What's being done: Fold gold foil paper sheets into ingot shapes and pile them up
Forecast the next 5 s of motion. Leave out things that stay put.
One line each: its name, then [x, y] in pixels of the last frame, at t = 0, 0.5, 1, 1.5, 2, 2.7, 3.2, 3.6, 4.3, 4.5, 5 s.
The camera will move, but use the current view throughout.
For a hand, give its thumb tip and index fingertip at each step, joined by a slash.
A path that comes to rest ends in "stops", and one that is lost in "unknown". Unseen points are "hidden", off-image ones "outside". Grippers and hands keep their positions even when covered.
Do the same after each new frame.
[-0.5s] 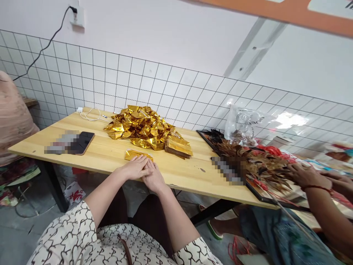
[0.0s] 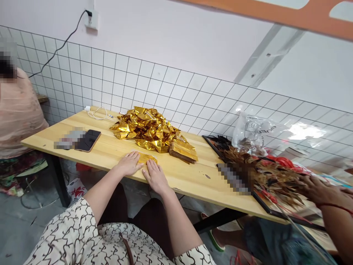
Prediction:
left hand: [143, 163]/[141, 155] [140, 163]/[140, 156] [136, 158]/[137, 157] [135, 158]/[137, 147] [133, 158]/[137, 147] [130, 159]/[134, 161] [134, 162]/[140, 163] [134, 161]/[139, 163] [145, 167]/[144, 167] [143, 166]/[141, 167] [136, 159]/[133, 164]
right hand: [142, 169]/[144, 161] [137, 162]/[139, 156] [152, 162]/[150, 159] [154, 163]/[153, 154] [155, 164]/[152, 156] [156, 166]/[150, 165] [155, 165]/[149, 166] [139, 165]/[134, 161] [147, 168]/[140, 162] [147, 167]/[141, 164] [154, 169]/[149, 164]

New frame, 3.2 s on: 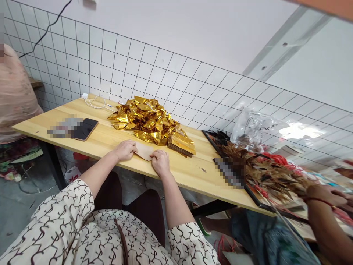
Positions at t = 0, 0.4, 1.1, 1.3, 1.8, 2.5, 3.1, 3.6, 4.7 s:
left hand: [132, 152]/[138, 154] [132, 152]/[137, 154] [143, 158]/[142, 158] [141, 157]/[139, 158] [134, 150]/[131, 155] [131, 148]/[133, 142] [131, 148]/[135, 138] [131, 148]/[133, 149] [132, 150]/[136, 153]
right hand: [153, 157]/[147, 157] [137, 156]/[132, 152] [145, 159]/[138, 153] [145, 158]/[139, 155] [152, 160]/[147, 156] [150, 154]/[149, 148] [150, 154]/[150, 143] [151, 155]/[147, 153] [146, 152]/[143, 157]

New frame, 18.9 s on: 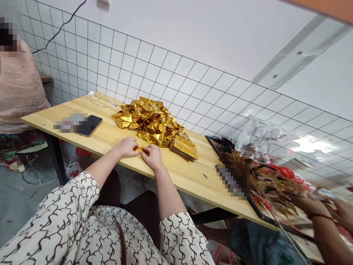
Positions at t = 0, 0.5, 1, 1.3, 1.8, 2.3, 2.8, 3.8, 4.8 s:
left hand: [138, 151]/[136, 151] [136, 151]/[135, 149] [137, 149]/[136, 149] [133, 143]/[135, 143] [132, 146]/[135, 149] [138, 148]/[136, 147] [136, 147]/[135, 146] [131, 149]/[139, 149] [143, 159]/[142, 146]
right hand: [141, 151]/[140, 150] [144, 154]/[142, 150] [146, 151]/[144, 150] [148, 149]/[147, 153] [148, 151]/[147, 153] [142, 153]/[137, 150] [146, 153]/[139, 151] [150, 154]/[144, 153] [135, 151]/[137, 143]

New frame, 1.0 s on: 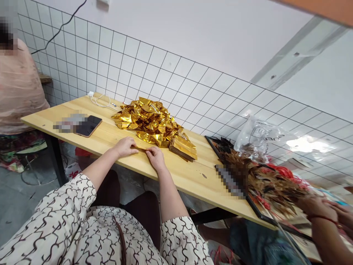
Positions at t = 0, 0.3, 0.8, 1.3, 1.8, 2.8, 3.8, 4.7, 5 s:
left hand: [137, 150]/[136, 149] [133, 143]/[134, 143] [132, 146]/[135, 149] [138, 148]/[135, 147] [135, 148]/[135, 147] [131, 149]/[139, 150] [143, 159]/[142, 146] [143, 156]/[138, 145] [141, 160]/[137, 144]
right hand: [146, 151]/[143, 151] [148, 149]/[147, 153] [148, 151]/[147, 153] [141, 153]/[137, 150] [146, 153]/[139, 151] [150, 154]/[144, 154] [135, 151]/[137, 144] [140, 155]/[140, 147] [139, 154]/[139, 146]

